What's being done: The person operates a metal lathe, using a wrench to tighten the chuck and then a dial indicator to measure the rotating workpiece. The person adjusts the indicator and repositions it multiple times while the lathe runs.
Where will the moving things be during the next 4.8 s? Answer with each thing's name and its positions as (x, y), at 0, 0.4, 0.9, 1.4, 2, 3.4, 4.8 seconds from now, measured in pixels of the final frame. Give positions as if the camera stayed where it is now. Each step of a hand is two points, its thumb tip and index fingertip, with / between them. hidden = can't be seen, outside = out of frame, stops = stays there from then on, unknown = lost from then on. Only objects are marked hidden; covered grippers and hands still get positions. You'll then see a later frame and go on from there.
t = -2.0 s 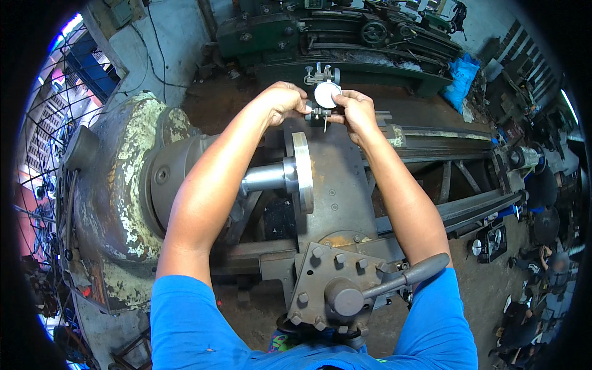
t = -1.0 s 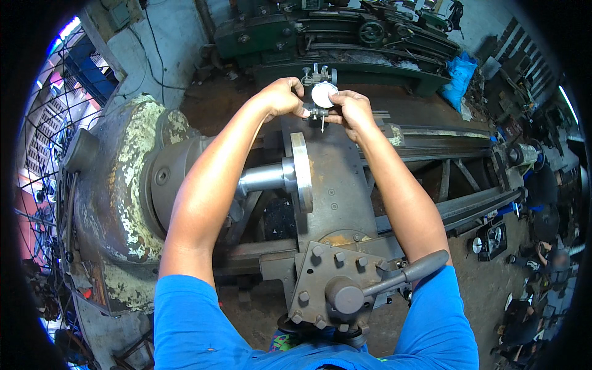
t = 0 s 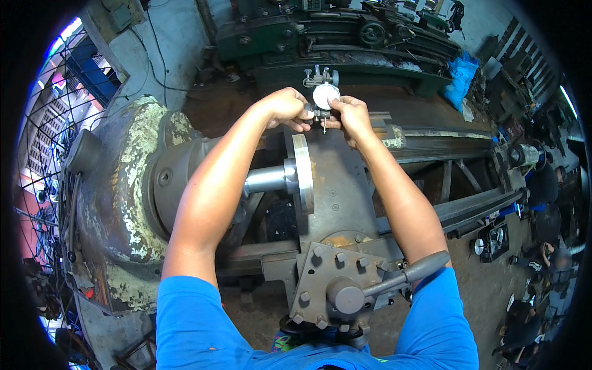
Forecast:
left hand: (312, 115)/(312, 116) (311, 116)/(312, 115) (307, 122)/(308, 107) (304, 124)/(304, 111) (300, 118)/(300, 111) (313, 109)/(314, 114) (317, 114)/(321, 113)
right hand: (329, 99)/(327, 103) (327, 102)/(325, 105) (326, 103)/(325, 107) (324, 108)/(324, 110) stops

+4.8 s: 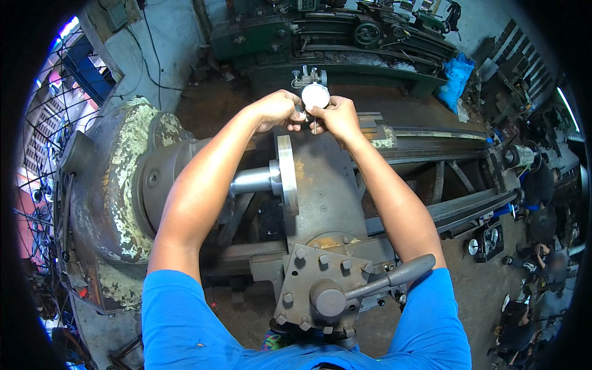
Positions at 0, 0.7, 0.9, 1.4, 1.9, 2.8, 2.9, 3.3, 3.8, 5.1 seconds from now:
left hand: (304, 115)/(309, 114) (318, 114)/(315, 105) (316, 112)/(316, 106) (312, 105)/(315, 106) (307, 102)/(311, 100) (310, 102)/(314, 100) (310, 102)/(315, 100) (310, 101)/(315, 100) (320, 108)/(322, 103) (316, 116)/(316, 104)
right hand: (309, 108)/(313, 108) (316, 80)/(317, 74) (316, 84)/(318, 74) (325, 84)/(324, 74) (318, 76)/(317, 75) (322, 69)/(320, 70) (321, 72)/(323, 66) (322, 73)/(324, 71) (323, 66)/(324, 72) (323, 64)/(324, 80)

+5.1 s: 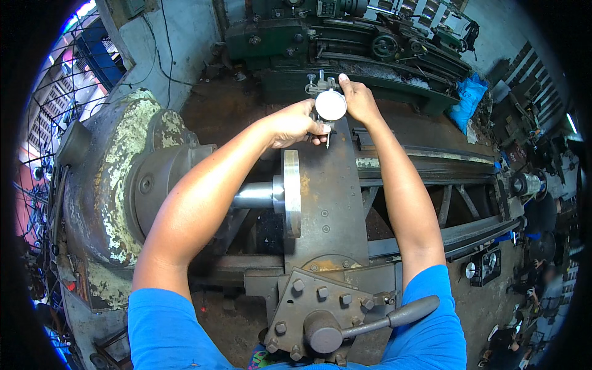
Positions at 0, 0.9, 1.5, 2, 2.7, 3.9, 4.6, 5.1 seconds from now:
left hand: (329, 130)/(329, 117) (325, 128)/(323, 118) (316, 134)/(317, 130) (312, 134)/(313, 126) (309, 131)/(310, 124) (335, 129)/(330, 119) (325, 127)/(324, 122) (322, 131)/(325, 127)
right hand: (341, 74)/(340, 91) (352, 83)/(341, 102) (329, 118)/(332, 114) (322, 118)/(329, 115) (317, 120)/(323, 112) (339, 73)/(337, 96) (356, 82)/(342, 103) (335, 120)/(335, 116)

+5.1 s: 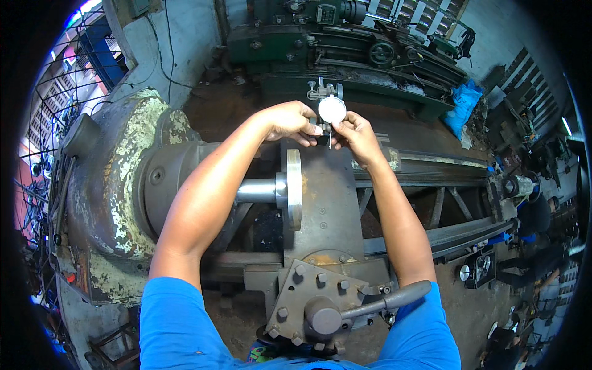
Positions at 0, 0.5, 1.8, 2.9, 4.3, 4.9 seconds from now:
dial indicator with magnetic stand: (330, 110) (330, 109) (330, 111) (346, 112) (310, 109) (308, 108)
left hand: (321, 133)/(323, 130) (312, 133)/(318, 127) (306, 114)/(305, 113) (298, 114)/(299, 121) (315, 135)/(309, 91) (310, 134)/(307, 90)
right hand: (333, 123)/(332, 120) (326, 124)/(327, 118) (338, 134)/(337, 132) (363, 128)/(360, 125) (315, 143)/(318, 122) (316, 143)/(317, 123)

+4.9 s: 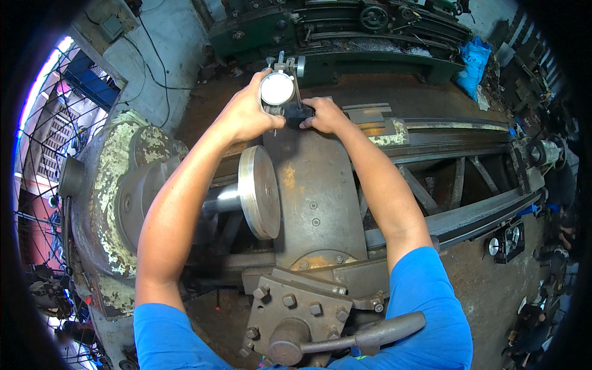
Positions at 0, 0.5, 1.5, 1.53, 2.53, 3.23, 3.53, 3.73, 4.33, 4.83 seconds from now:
dial indicator with magnetic stand: (281, 91) (285, 90) (276, 83) (277, 83) (286, 72) (280, 69) (279, 68) (274, 68) (281, 69) (282, 70)
left hand: (280, 121)/(269, 72) (282, 122)/(270, 71) (262, 112)/(256, 69) (263, 111)/(255, 69) (255, 86)/(257, 57) (257, 84)/(260, 57) (252, 85)/(259, 59) (249, 85)/(257, 60) (254, 87)/(262, 63) (259, 91)/(263, 68)
right hand: (303, 127)/(302, 104) (305, 128)/(306, 101) (312, 119)/(310, 116) (312, 121)/(311, 116) (305, 132)/(319, 135) (274, 81)/(296, 94) (274, 81)/(294, 88) (270, 81)/(291, 89) (276, 79)/(299, 87) (279, 80)/(300, 87)

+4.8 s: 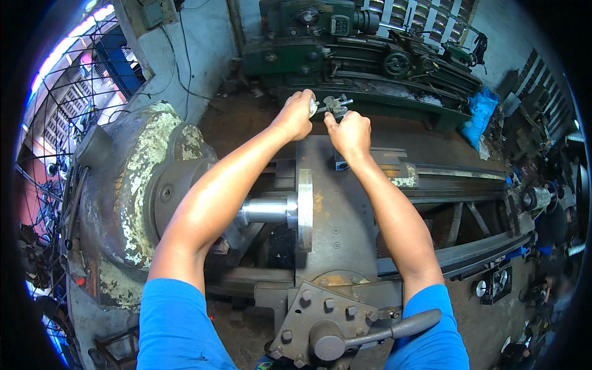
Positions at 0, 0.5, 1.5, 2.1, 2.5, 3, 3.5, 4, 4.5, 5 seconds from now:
left hand: (304, 119)/(312, 100) (306, 120)/(313, 101) (306, 116)/(317, 96) (307, 118)/(317, 96) (307, 118)/(318, 97) (307, 116)/(317, 97) (309, 116)/(319, 97) (315, 114)/(322, 97) (322, 113)/(324, 96) (315, 112)/(321, 93)
right hand: (327, 115)/(342, 124) (331, 115)/(346, 124) (335, 174)/(339, 172) (325, 113)/(337, 133) (329, 115)/(341, 126) (329, 117)/(343, 123) (327, 118)/(341, 126) (333, 114)/(347, 128) (328, 122)/(333, 121) (326, 120)/(342, 118)

